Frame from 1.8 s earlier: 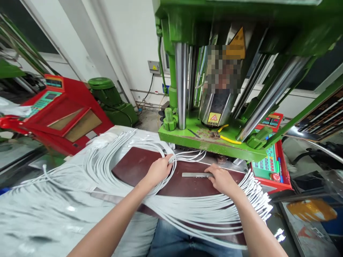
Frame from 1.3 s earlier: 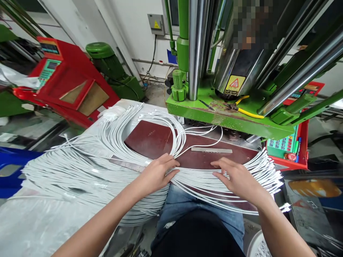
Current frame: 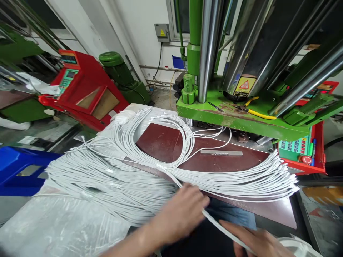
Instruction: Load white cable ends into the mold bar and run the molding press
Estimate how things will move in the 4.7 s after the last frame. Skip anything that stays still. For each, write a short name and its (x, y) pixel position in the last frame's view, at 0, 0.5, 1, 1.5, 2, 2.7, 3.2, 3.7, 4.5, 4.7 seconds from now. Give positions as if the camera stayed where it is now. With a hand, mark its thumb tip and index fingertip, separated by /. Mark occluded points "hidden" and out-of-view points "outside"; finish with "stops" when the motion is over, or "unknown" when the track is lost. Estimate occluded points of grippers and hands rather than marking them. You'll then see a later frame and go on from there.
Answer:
metal mold bar: (221, 152) (221, 152) (221, 152) (221, 152) (221, 152) (221, 152) (221, 151) (221, 148) (231, 152) (232, 152)
bunch of four white cables: (217, 225) (188, 222) (259, 207) (252, 196) (250, 190) (246, 188) (235, 186) (228, 180) (234, 184) (233, 184)
left hand: (203, 211)/(209, 201) outside (260, 200)/(268, 215) (257, 181)/(259, 188) (257, 180)/(257, 183) (253, 175)/(256, 181) (236, 168)/(239, 170) (231, 166)/(231, 171) (243, 169)/(238, 175) (243, 169)/(238, 175)

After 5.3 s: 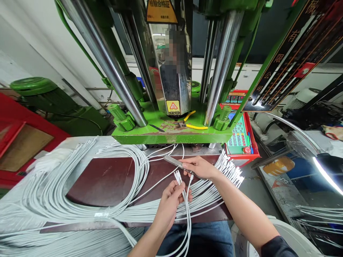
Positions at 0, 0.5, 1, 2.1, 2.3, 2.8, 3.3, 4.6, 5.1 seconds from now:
metal mold bar: (182, 167) (182, 168) (181, 167) (180, 167) (181, 167) (182, 167) (182, 168) (185, 177) (185, 177)
bunch of four white cables: (186, 203) (184, 207) (182, 208) (182, 208) (185, 208) (182, 207) (183, 207) (195, 203) (195, 203)
bunch of four white cables: (163, 153) (163, 153) (163, 153) (163, 153) (163, 153) (163, 153) (163, 153) (178, 155) (176, 155)
left hand: (187, 182)/(187, 186) (184, 183)/(187, 188) (185, 181)/(186, 187) (180, 180)/(181, 185) (180, 180)/(182, 184) (176, 180)/(179, 182) (178, 179)/(180, 183) (183, 140)/(187, 142) (178, 142)/(183, 141)
right hand: (182, 165)/(176, 162) (181, 167)/(176, 164) (181, 167)/(176, 164) (182, 168)/(175, 165) (182, 167)/(176, 165) (183, 167)/(177, 165) (184, 169)/(177, 166) (188, 167)/(184, 165) unknown

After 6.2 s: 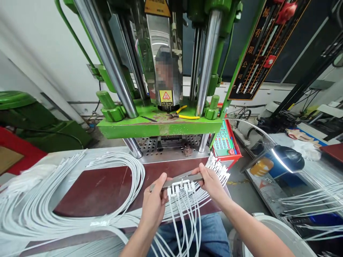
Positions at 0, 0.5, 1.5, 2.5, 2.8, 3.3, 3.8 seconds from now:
metal mold bar: (181, 181) (173, 183) (175, 189) (186, 183) (178, 170) (178, 150) (168, 165)
bunch of four white cables: (186, 218) (187, 221) (187, 226) (194, 216) (185, 204) (175, 199) (91, 156)
left hand: (165, 174)/(171, 179) (168, 175)/(173, 180) (174, 180)/(179, 187) (182, 172)/(187, 179) (182, 182)/(192, 182) (185, 203)/(195, 211) (95, 150)/(98, 164)
right hand: (201, 163)/(191, 173) (192, 192)/(185, 177) (187, 189)/(184, 191) (194, 184)/(187, 181) (181, 171)/(178, 171) (177, 154)/(179, 153) (171, 166)/(173, 163)

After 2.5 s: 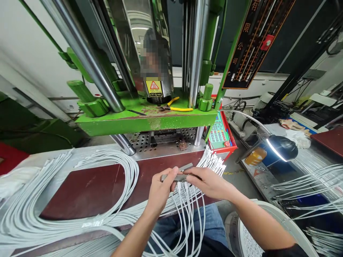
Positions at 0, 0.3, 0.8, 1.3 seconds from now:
metal mold bar: (181, 178) (172, 165) (172, 144) (163, 160)
bunch of four white cables: (188, 213) (181, 200) (174, 196) (77, 157)
left hand: (176, 168)/(181, 174) (176, 178)/(187, 177) (180, 199)/(191, 205) (78, 149)/(83, 165)
right hand: (188, 179)/(182, 176) (175, 167)/(172, 166) (171, 148)/(174, 148) (166, 161)/(167, 158)

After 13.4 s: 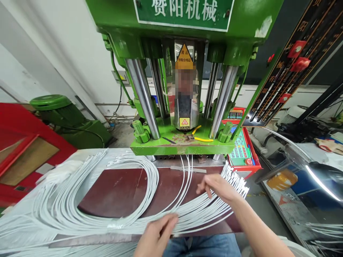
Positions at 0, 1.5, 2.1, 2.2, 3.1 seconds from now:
metal mold bar: (189, 169) (184, 179) (184, 179) (184, 179) (188, 178)
left hand: (176, 221)/(179, 227) (151, 173)/(154, 163) (171, 218)/(173, 213) (170, 215)/(170, 211) (148, 220)/(153, 213)
right hand: (205, 178)/(202, 192) (192, 178)/(188, 177) (189, 174)/(188, 170) (188, 178)/(186, 174) (180, 200)/(184, 202)

